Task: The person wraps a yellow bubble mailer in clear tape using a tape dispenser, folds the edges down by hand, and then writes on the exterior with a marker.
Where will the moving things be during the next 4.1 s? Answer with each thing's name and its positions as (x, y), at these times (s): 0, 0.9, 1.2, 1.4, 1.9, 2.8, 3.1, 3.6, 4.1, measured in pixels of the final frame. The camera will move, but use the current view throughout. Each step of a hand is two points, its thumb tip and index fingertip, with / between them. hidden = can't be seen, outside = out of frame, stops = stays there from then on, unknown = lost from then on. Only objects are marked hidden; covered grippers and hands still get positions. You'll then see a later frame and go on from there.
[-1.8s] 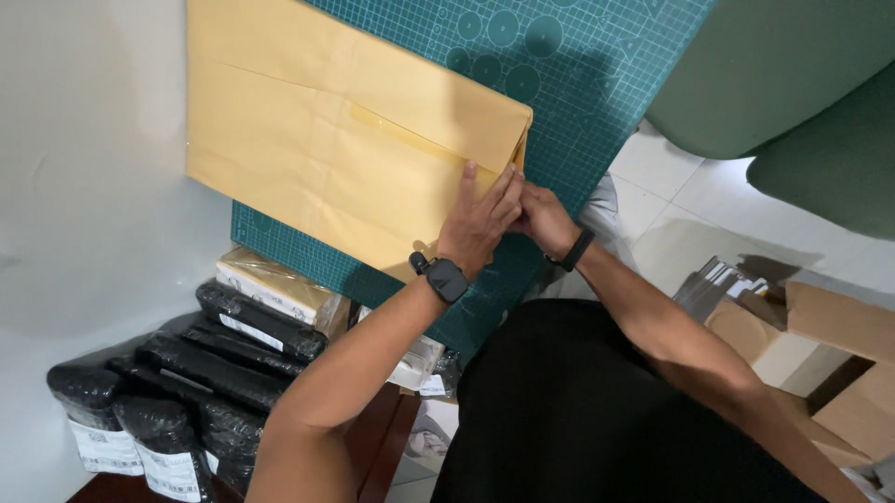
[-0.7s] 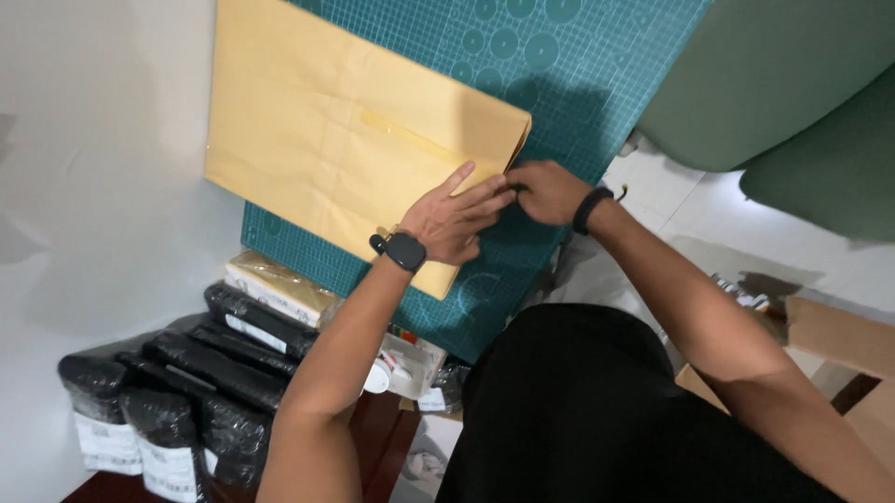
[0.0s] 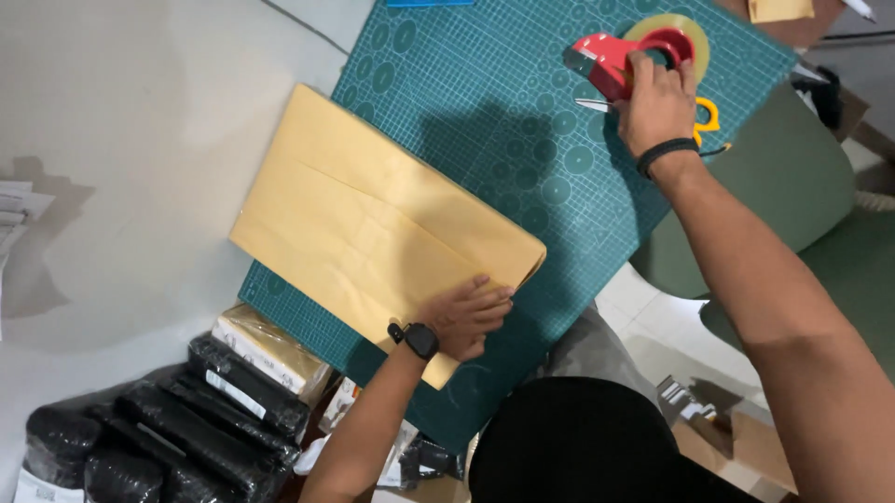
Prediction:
yellow paper mailer package: (387, 232) (375, 232) (380, 234) (380, 231) (382, 232) (382, 258) (378, 259) (374, 270) (377, 270)
red tape dispenser with clear tape roll: (643, 59) (597, 258) (600, 239) (600, 239) (560, 283) (488, 380) (485, 380) (465, 402) (422, 416)
left hand: (482, 341)/(499, 317) (487, 322)/(506, 313) (488, 334)/(506, 313) (488, 329)/(506, 312) (480, 335)/(500, 311) (479, 327)/(517, 324) (473, 329)/(487, 325) (484, 319)/(483, 322) (488, 321)/(482, 321)
right hand: (617, 103)/(633, 59) (607, 250)/(575, 223) (608, 231)/(566, 218) (607, 228)/(565, 218) (572, 286)/(569, 247) (494, 384)/(499, 345) (491, 384)/(496, 346) (472, 407)/(479, 366) (425, 420)/(426, 380)

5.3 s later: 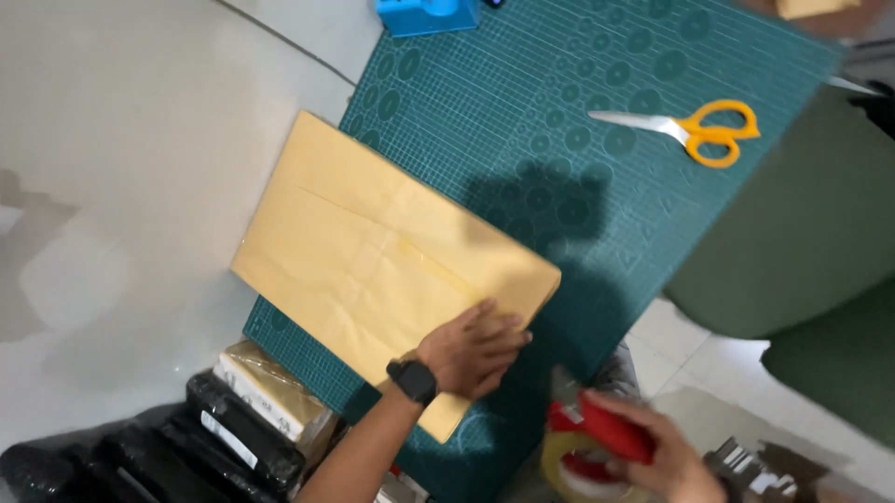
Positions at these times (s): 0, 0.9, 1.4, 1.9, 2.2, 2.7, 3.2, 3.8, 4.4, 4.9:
yellow paper mailer package: (392, 268) (396, 224) (396, 224) (396, 224) (399, 227) (396, 238) (409, 279) (374, 342) (373, 332) (394, 311)
red tape dispenser with clear tape roll: (593, 440) (663, 256) (663, 253) (673, 237) (636, 302) (609, 329) (566, 361) (451, 494) (439, 484) outside
left hand: (505, 375)/(515, 355) (602, 236)/(601, 222) (595, 205)/(599, 215) (526, 161)/(534, 178) (522, 216)/(503, 222) (497, 229)/(489, 204) (475, 344)/(482, 310) (440, 378)/(445, 346) (442, 380)/(448, 349) (410, 482)/(407, 433)
right hand: (606, 470)/(588, 396) (691, 296)/(660, 247) (692, 293)/(660, 232) (695, 262)/(665, 208) (642, 312)/(616, 270) (610, 339)/(594, 295) (576, 368)/(583, 323) (459, 502)/(465, 453) (449, 478)/(440, 446) outside

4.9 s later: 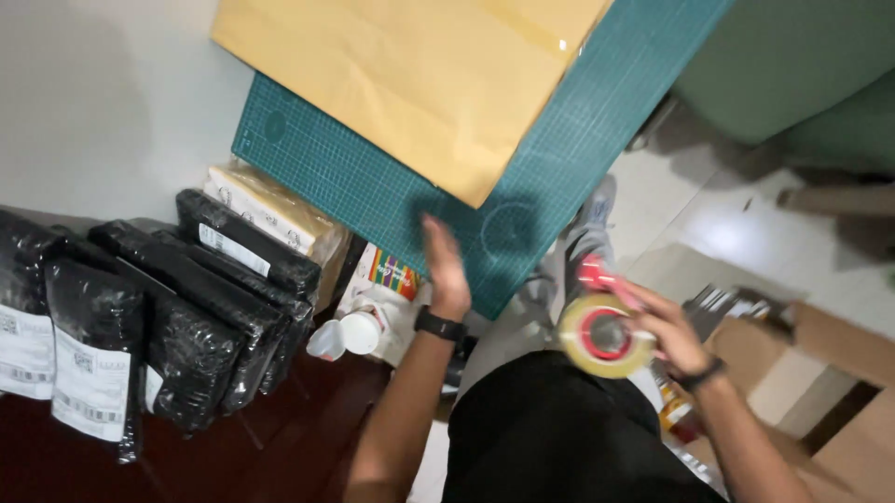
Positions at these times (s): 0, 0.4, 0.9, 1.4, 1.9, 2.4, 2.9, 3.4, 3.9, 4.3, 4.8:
yellow paper mailer package: (413, 67) (400, 21) stops
red tape dispenser with clear tape roll: (607, 321) (734, 281) (725, 190) (629, 252) (580, 265) (578, 107) (566, 72) (581, 35) outside outside outside
left hand: (435, 258)/(427, 220) (446, 173)/(471, 175) (544, 215)/(525, 180) (548, 279)/(553, 255) (509, 266)/(519, 272) (453, 241)/(473, 246) (460, 202)/(477, 205) (459, 200)/(463, 208) (463, 204)/(461, 212) (471, 171)/(423, 221) (487, 143)/(423, 205)
right hand: (627, 330)/(613, 283) (761, 293)/(775, 234) (761, 230)/(726, 167) (687, 271)/(618, 252) (630, 294)/(588, 264) (656, 99)/(557, 111) (618, 61)/(550, 80) (629, 22)/(566, 41) outside outside outside

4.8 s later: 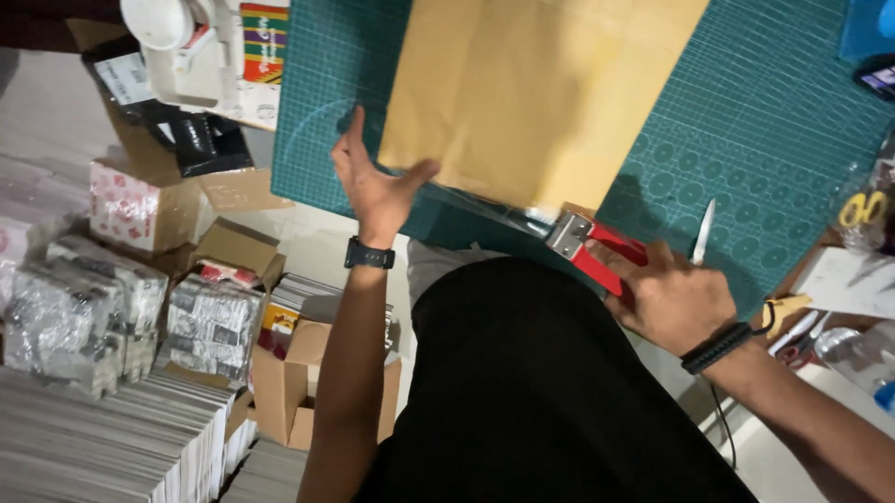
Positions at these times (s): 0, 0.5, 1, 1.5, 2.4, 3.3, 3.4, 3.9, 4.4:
yellow paper mailer package: (531, 84) (531, 84) (531, 84) (541, 66) (555, 62) (536, 67) (543, 80) (577, 114) (577, 114)
red tape dispenser with clear tape roll: (597, 251) (633, 257) (633, 256) (634, 261) (638, 259) (655, 215) (683, 200) (669, 219) (669, 219)
left hand: (441, 164)/(357, 112) (436, 162)/(377, 127) (571, 241)/(586, 233) (582, 232)/(592, 223) (579, 233)/(591, 225) (581, 249)/(580, 227) (594, 252)/(587, 222) (388, 206)/(384, 204) (375, 164)/(379, 173)
right hand: (606, 302)/(600, 246) (635, 297)/(630, 246) (634, 302)/(630, 247) (653, 299)/(636, 252) (656, 295)/(639, 248) (630, 248)/(653, 211) (663, 230)/(685, 186) (618, 246)/(626, 236) (576, 237)/(578, 240)

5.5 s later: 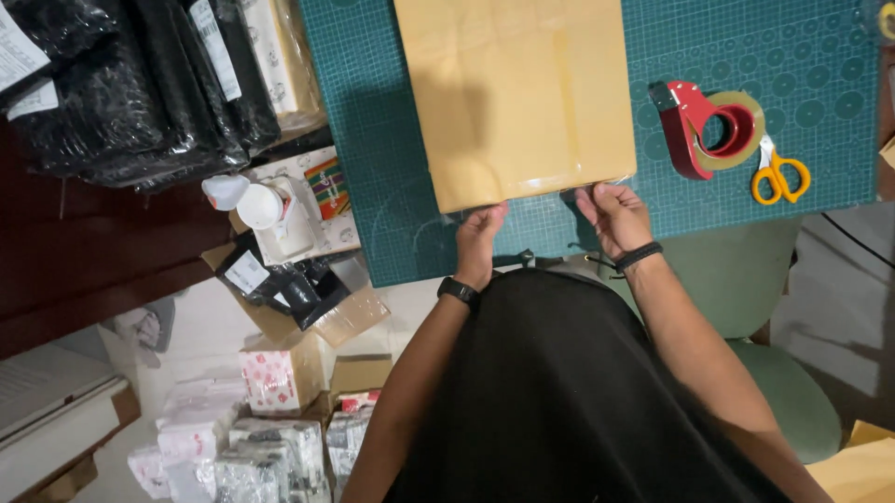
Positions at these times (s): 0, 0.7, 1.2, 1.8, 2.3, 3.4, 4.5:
yellow paper mailer package: (520, 81) (523, 74) (525, 72) (528, 60) (524, 49) (556, 42) (556, 30)
left hand: (500, 206)/(503, 205) (498, 203)/(501, 209) (498, 200)/(502, 209) (487, 201)/(492, 216) (575, 233)/(570, 229) (610, 193)/(628, 152) (643, 168)/(654, 159)
right hand: (597, 185)/(598, 190) (595, 183)/(598, 191) (585, 178)/(592, 187) (588, 178)/(593, 182) (588, 179)/(594, 185) (616, 200)/(626, 190) (637, 181)/(641, 170)

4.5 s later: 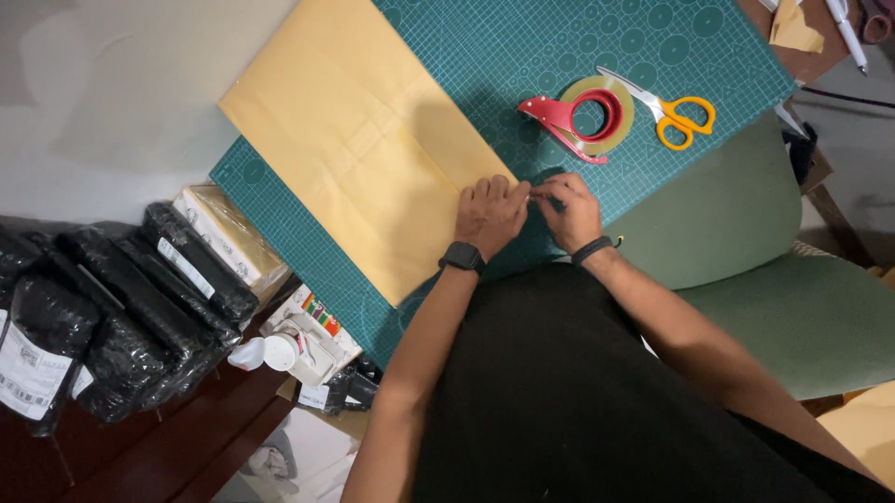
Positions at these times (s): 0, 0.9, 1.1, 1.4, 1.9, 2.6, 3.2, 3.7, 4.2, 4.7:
yellow paper mailer package: (375, 145) (371, 158) (380, 176) (380, 176) (389, 184) (390, 183) (382, 172) (380, 170) (383, 161) (364, 149)
left hand: (522, 195)/(527, 184) (459, 277)/(450, 256) (379, 327)/(370, 318) (401, 332)/(378, 321) (398, 314)/(391, 315) (392, 314)/(406, 324) (409, 312)/(396, 293) (405, 309)/(405, 298) (402, 311)/(407, 300) (402, 279)/(373, 277)
right hand: (537, 197)/(533, 189) (510, 236)/(522, 196) (519, 230)/(534, 195) (539, 190)/(541, 184) (538, 181)/(542, 180) (538, 187)/(541, 184) (525, 182)/(515, 159) (434, 290)/(427, 287) (547, 163)/(546, 165) (495, 186)/(504, 169)

